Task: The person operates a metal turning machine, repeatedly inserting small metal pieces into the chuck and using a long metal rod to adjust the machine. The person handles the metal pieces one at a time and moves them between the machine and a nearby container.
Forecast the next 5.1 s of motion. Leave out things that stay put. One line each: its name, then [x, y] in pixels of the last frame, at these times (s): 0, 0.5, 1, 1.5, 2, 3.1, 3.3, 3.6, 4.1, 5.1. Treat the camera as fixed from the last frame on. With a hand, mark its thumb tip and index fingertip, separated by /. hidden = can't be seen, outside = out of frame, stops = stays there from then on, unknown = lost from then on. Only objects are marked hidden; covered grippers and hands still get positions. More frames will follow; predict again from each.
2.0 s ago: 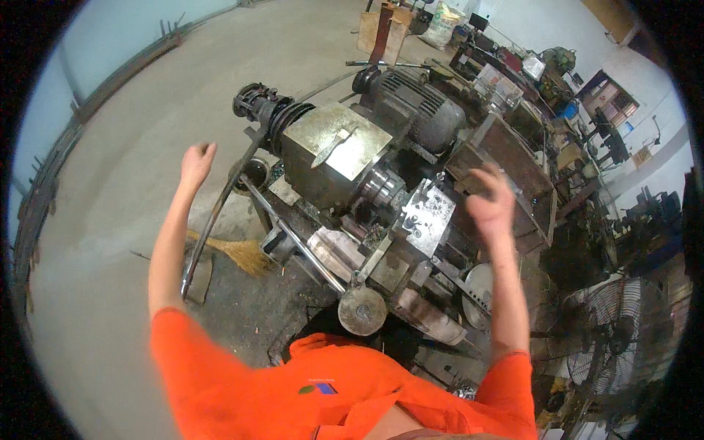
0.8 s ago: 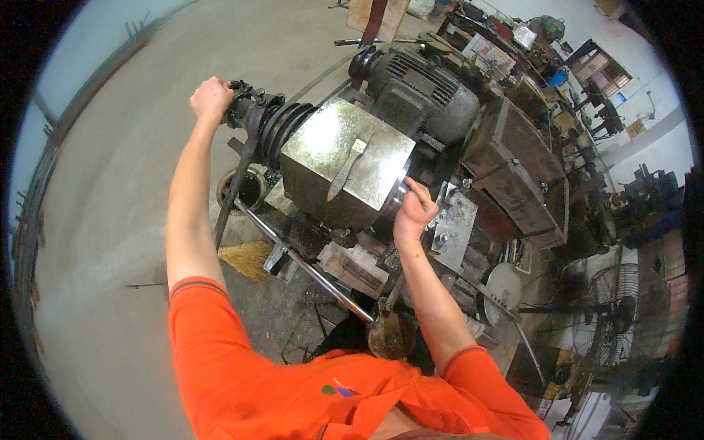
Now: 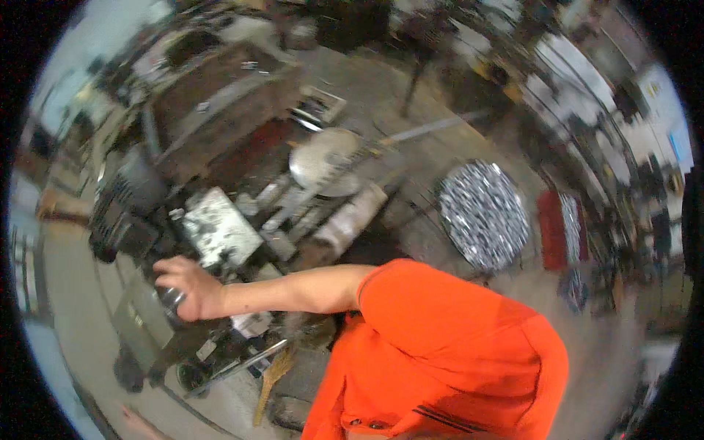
long curved metal rod lever: [185, 406] [185, 406] [185, 406] [185, 406] [185, 406] [224, 420] [225, 424] [206, 434] outside outside
long feed lever with round disc: [412, 132] [412, 132] [412, 132] [412, 132] [412, 132] [412, 132] [412, 132] [412, 132] [412, 132] [409, 183]
small shiny metal piece: hidden hidden [465, 159] [307, 239] [285, 250] [204, 254] [211, 250] [209, 248] [208, 264] [208, 264]
left hand: [134, 410]/[132, 411] [167, 420]/[173, 419] [169, 415]/[169, 409] [292, 243]/[315, 242] [278, 256]/[288, 264] [267, 439]/outside outside outside [265, 365]/[258, 370] [212, 370]/[212, 369]
right hand: [190, 299]/[174, 283] [459, 174]/[461, 168] [466, 160]/[471, 157] [343, 246]/[324, 247] [317, 272]/[292, 272] [201, 269]/[201, 262] [204, 267]/[208, 257] [204, 266]/[207, 257] [308, 188]/[301, 184] [441, 209]/[443, 195]

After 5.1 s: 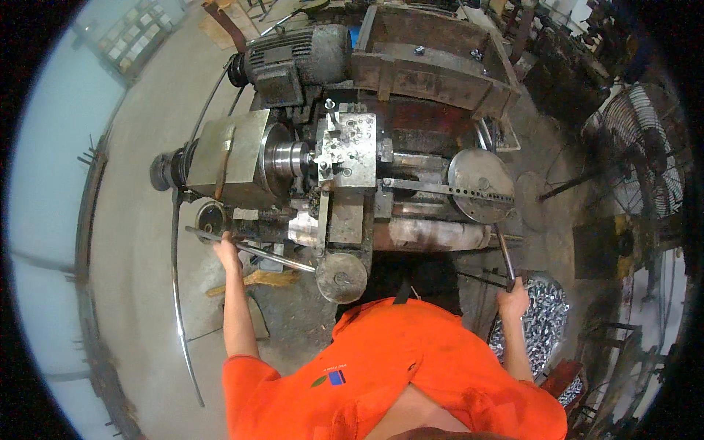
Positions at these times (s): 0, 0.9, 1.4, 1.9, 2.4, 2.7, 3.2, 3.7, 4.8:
long curved metal rod lever: [176, 284] [176, 284] [176, 284] [176, 284] [175, 275] [164, 271] [179, 272] [193, 266] [181, 260]
long feed lever with round disc: [504, 251] [528, 221] [534, 218] stops
left hand: [227, 231]/[228, 230] [230, 229]/[232, 234] [267, 260]/[258, 262] [267, 264]/[258, 262] [181, 296]/[171, 295] [168, 294]/[164, 302] [188, 298]/[183, 307] [205, 302]/[200, 311] [196, 292]/[197, 290]
right hand: [504, 292]/[515, 284] [542, 240]/[552, 225] [491, 259]/[498, 243] [469, 217]/[468, 203] [312, 166]/[311, 159] [310, 170]/[309, 164] [307, 176]/[307, 172] [316, 172]/[311, 167] [512, 129]/[512, 113]

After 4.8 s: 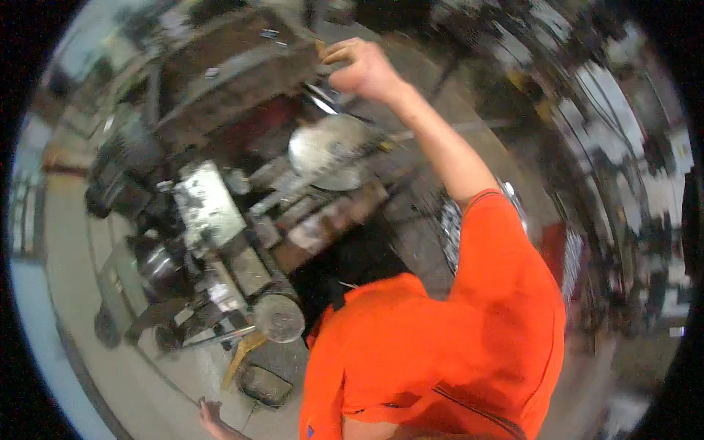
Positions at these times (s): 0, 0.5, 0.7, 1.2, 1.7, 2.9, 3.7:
long curved metal rod lever: [167, 381] [153, 366] [164, 377] [179, 378] [189, 376] [184, 381] [173, 389]
small shiny metal piece: hidden [479, 194] [470, 193] [394, 150] [185, 228] [177, 235] [181, 227]
left hand: [198, 397]/[198, 395] [189, 386]/[192, 383] [189, 394]/[193, 391] [199, 392]/[203, 391] [227, 406]/[224, 413] [215, 421]/[215, 422] [191, 426]/[189, 426]
right hand: [342, 78]/[336, 63] [478, 196]/[481, 194] [472, 198]/[476, 195] [414, 145]/[402, 150] [199, 235]/[197, 227] [161, 233]/[166, 233] [179, 221]/[178, 220]

